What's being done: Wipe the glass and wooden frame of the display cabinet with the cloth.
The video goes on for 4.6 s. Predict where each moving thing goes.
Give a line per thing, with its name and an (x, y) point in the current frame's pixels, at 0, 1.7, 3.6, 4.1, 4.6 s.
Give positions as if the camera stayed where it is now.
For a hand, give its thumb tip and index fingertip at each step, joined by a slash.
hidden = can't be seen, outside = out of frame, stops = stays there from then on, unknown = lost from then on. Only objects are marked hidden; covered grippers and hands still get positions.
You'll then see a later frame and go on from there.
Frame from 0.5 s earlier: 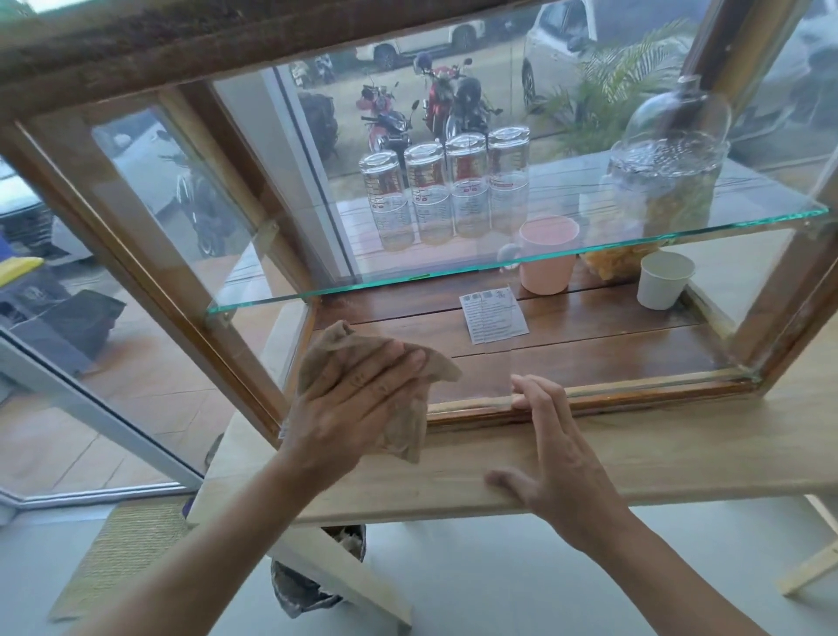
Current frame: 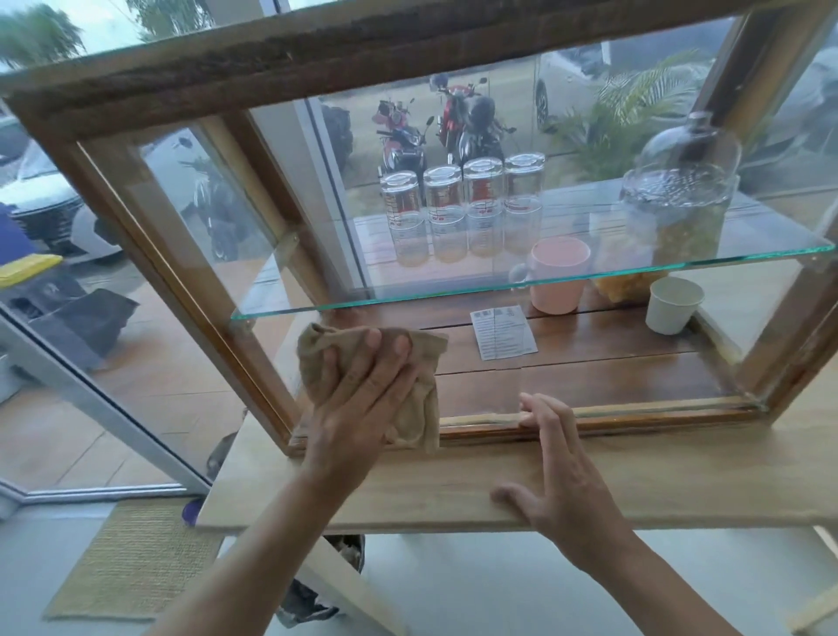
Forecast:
brown cleaning cloth: (377, 378) (350, 398) hidden (398, 389) (423, 397)
left hand: (390, 378)/(406, 341) (389, 431)/(317, 409) unknown

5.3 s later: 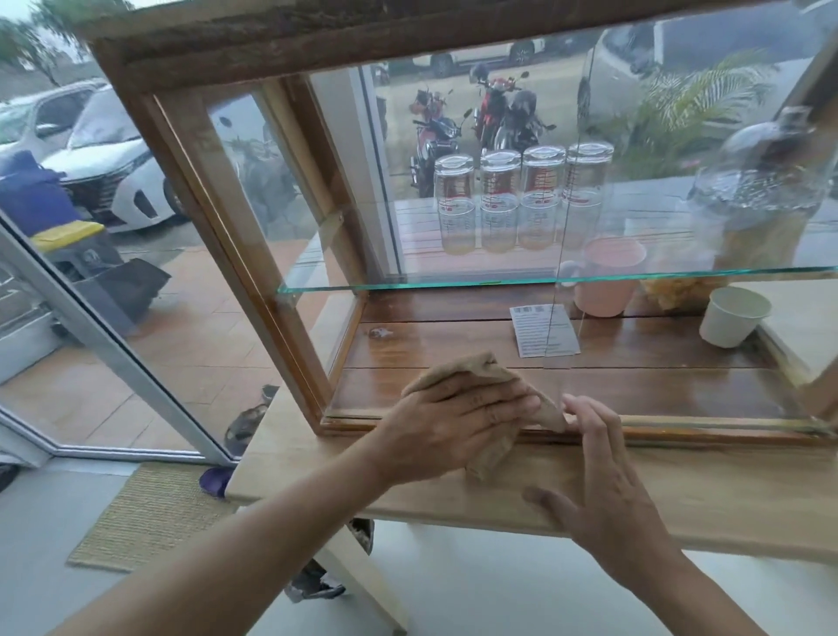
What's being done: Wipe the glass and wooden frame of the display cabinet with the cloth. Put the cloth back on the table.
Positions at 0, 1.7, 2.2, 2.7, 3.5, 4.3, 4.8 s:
brown cleaning cloth: (484, 404) hidden hidden (347, 289) (792, 478) outside outside

